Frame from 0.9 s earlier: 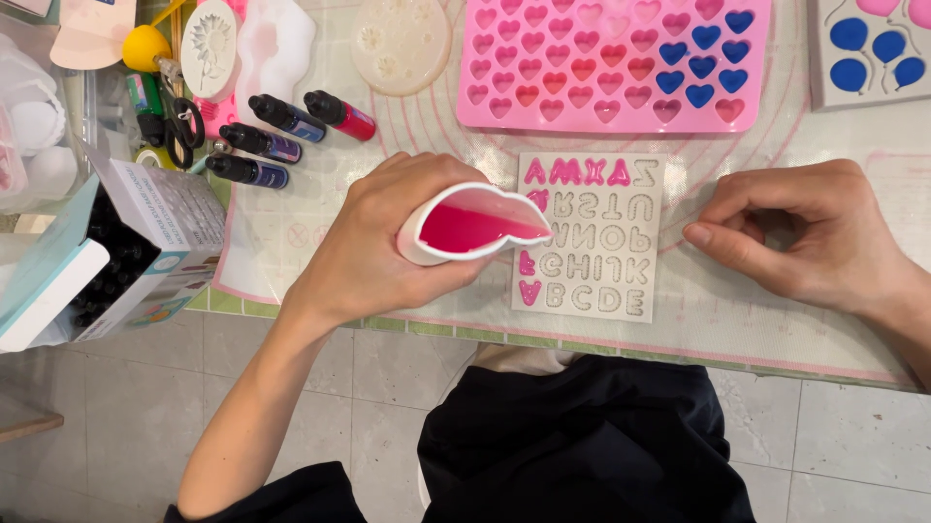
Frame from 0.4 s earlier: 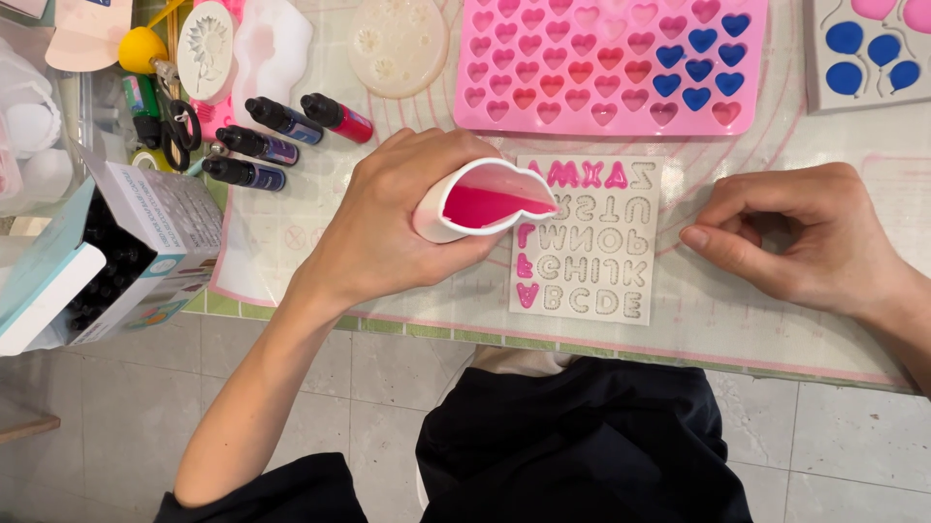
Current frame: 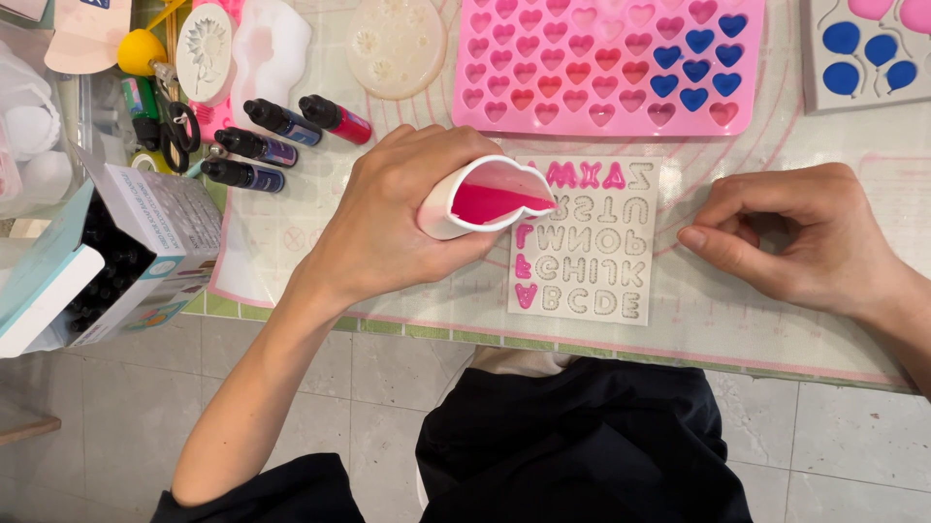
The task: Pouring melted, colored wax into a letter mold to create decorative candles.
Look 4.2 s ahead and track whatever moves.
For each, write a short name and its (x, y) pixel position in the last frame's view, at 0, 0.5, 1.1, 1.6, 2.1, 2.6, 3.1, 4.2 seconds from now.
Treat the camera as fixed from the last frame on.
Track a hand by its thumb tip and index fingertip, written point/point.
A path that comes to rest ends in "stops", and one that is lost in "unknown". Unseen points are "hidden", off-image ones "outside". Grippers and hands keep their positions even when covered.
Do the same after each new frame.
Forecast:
white pouring cup with pink wax: (486, 196) (487, 194) (485, 191) (484, 190) (463, 186) (461, 212) (472, 225) (475, 226)
left hand: (504, 231)/(507, 172) (506, 231)/(507, 172) (501, 229)/(505, 170) (501, 229)/(504, 167) (489, 232)/(487, 166) (481, 256)/(481, 190) (480, 266)/(486, 199) (480, 265)/(489, 197)

